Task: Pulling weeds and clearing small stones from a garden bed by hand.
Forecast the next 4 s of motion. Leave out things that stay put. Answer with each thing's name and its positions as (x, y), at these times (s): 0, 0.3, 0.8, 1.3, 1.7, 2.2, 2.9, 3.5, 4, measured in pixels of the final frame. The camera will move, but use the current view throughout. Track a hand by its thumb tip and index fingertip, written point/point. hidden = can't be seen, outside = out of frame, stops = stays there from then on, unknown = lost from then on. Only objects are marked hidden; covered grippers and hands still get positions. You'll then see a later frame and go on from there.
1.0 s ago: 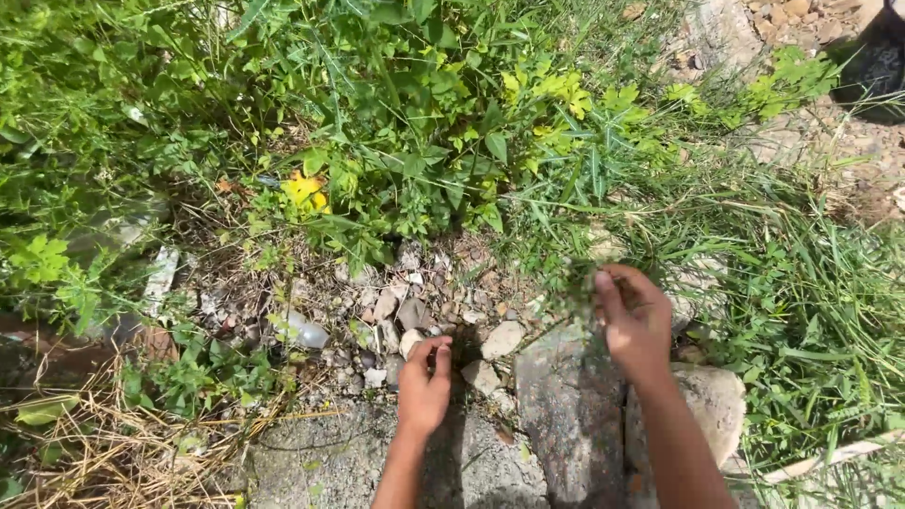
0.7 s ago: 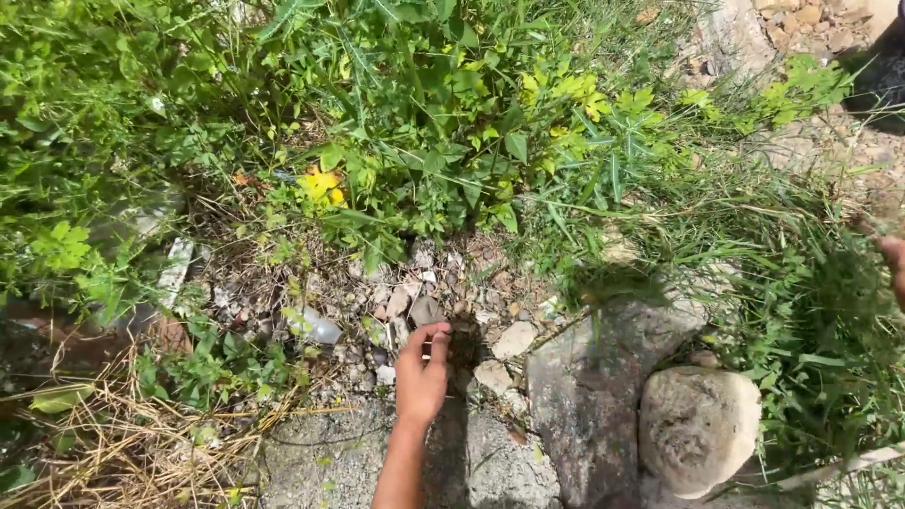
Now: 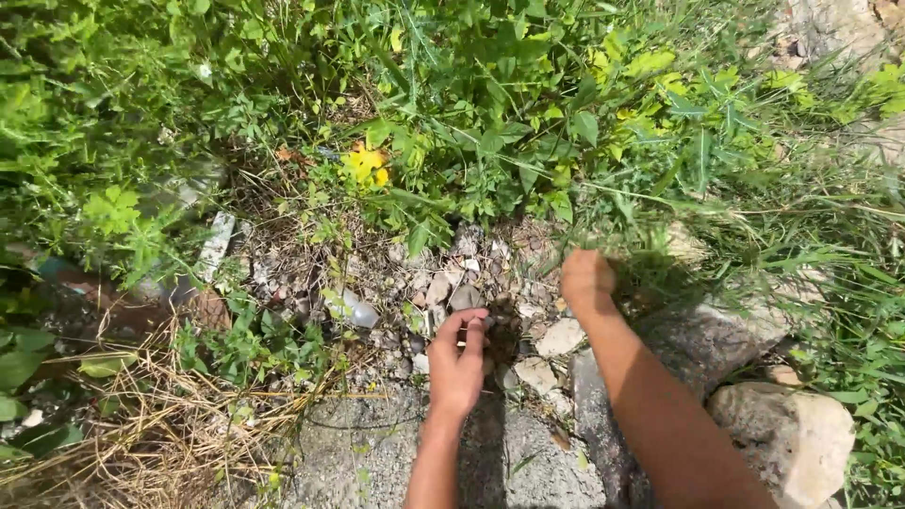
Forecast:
small bunch of green grass and weeds: (577, 249) (595, 258) (557, 294) (514, 336) (510, 327) (507, 349) (530, 329) outside hidden
left hand: (477, 331)/(487, 314) (486, 325)/(499, 320) (504, 325)/(518, 322) (501, 338)/(513, 363) (502, 340)/(511, 363) (486, 319)/(474, 314) (496, 317)/(514, 311) (507, 326)/(526, 311) (491, 318)/(505, 309)
right hand: (578, 273)/(584, 284) (603, 283)/(603, 295) (508, 344)/(488, 313) (593, 264)/(602, 261) (600, 301)/(606, 315) (519, 349)/(515, 366) (520, 324)/(518, 313) outside unknown

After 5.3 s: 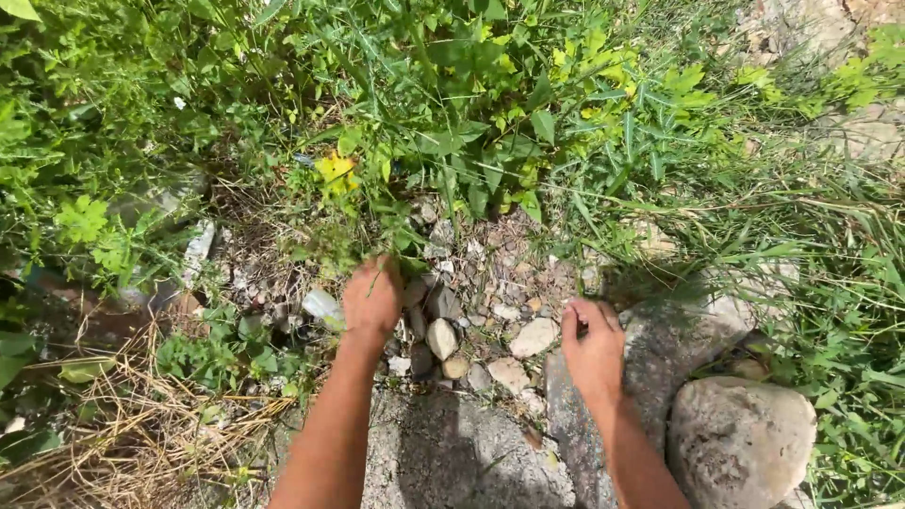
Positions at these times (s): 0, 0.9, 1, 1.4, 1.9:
thin green weed sprig: (371, 247) (442, 309) (444, 310) hidden hidden
left hand: (397, 283)/(391, 277) (468, 335)/(464, 350) (467, 332)/(464, 349) (394, 322)/(374, 303) (419, 351)/(424, 359)
right hand: (566, 313)/(566, 304) (527, 350)/(526, 356) (534, 341)/(533, 345) (646, 302)/(660, 301) (595, 331)/(592, 336)

